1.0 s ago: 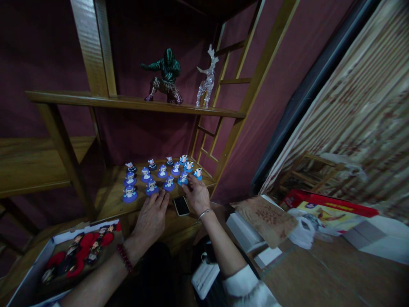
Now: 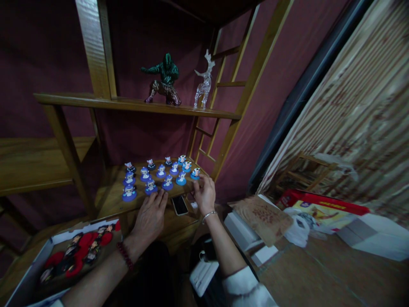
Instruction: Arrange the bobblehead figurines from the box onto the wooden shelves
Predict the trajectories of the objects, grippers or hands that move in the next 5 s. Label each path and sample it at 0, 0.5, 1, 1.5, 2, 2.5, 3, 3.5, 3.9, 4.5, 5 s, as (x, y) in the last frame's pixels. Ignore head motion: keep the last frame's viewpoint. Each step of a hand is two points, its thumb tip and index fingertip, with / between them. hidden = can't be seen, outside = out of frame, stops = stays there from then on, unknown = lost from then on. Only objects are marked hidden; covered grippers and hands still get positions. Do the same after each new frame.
left hand: (159, 210)/(167, 194) (159, 210)/(167, 194) (159, 210)/(166, 193) (159, 210)/(167, 193) (158, 210)/(166, 194) (158, 212)/(166, 194) (154, 223)/(164, 202) (145, 232)/(154, 212) (132, 238)/(141, 216) (103, 260)/(121, 235) (86, 275)/(105, 255)
right hand: (197, 181)/(198, 175) (191, 176)/(201, 166) (193, 178)/(200, 168) (193, 178)/(198, 170) (197, 180)/(201, 171) (201, 188)/(202, 178) (175, 219)/(174, 208) (147, 230)/(146, 217) (134, 235)/(131, 222) (112, 254)/(107, 241) (101, 268)/(92, 268)

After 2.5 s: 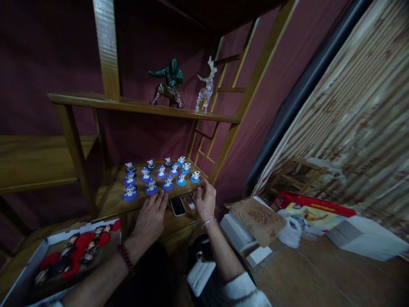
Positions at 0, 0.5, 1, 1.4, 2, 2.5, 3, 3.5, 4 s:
left hand: (159, 212)/(167, 195) (155, 223)/(165, 202) (145, 231)/(154, 212) (133, 237)/(142, 215) (103, 260)/(120, 235) (85, 275)/(104, 255) (69, 290)/(86, 278) (49, 276)/(52, 278) (55, 277)/(60, 267)
right hand: (201, 189)/(201, 180) (176, 219)/(174, 208) (148, 230)/(147, 217) (136, 235)/(132, 222) (112, 254)/(107, 241) (100, 268)/(90, 268) (91, 269)/(83, 270) (83, 264)/(83, 263) (79, 266)/(85, 251)

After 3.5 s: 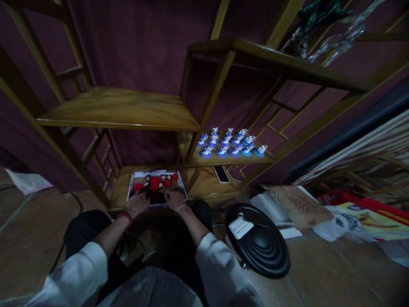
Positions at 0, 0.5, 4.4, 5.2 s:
right hand: (167, 196)/(165, 196) (163, 197)/(162, 189) stops

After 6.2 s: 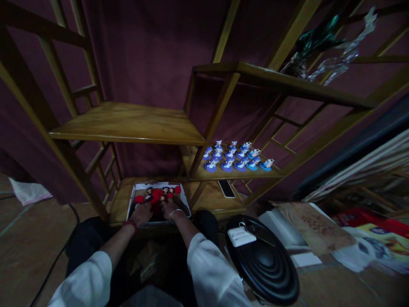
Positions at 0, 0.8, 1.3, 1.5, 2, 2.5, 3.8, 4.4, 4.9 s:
left hand: (150, 213)/(151, 210) (150, 210)/(151, 209) (149, 208)/(152, 209) (150, 208)/(153, 208) (149, 207)/(152, 208) (151, 211)/(153, 206) (140, 207)/(142, 208) (140, 209)/(143, 206) (144, 207)/(145, 207)

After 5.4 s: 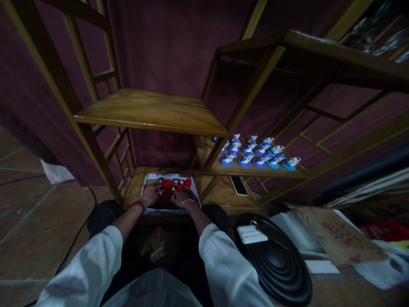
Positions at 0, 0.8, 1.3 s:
right hand: (171, 200)/(172, 197) (170, 199)/(167, 194) (167, 201)/(163, 195)

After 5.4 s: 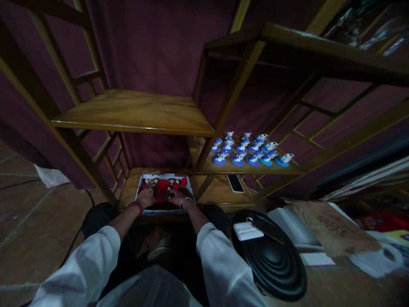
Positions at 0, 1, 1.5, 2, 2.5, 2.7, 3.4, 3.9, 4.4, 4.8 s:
black-clad bobblehead with red base: (150, 184) (150, 182) (151, 183) (152, 184) (150, 182) (151, 180) (151, 177) stops
black-haired bobblehead with red base: (169, 193) hidden hidden (163, 183) (163, 180) stops
left hand: (154, 198)/(152, 190) (157, 188)/(157, 186) (152, 187)/(154, 186) (151, 186)/(153, 182) (152, 184)/(152, 181) (153, 183)/(153, 180) (155, 180)/(156, 173) (156, 178)/(157, 172) (156, 178)/(158, 172) (158, 178)/(160, 173)

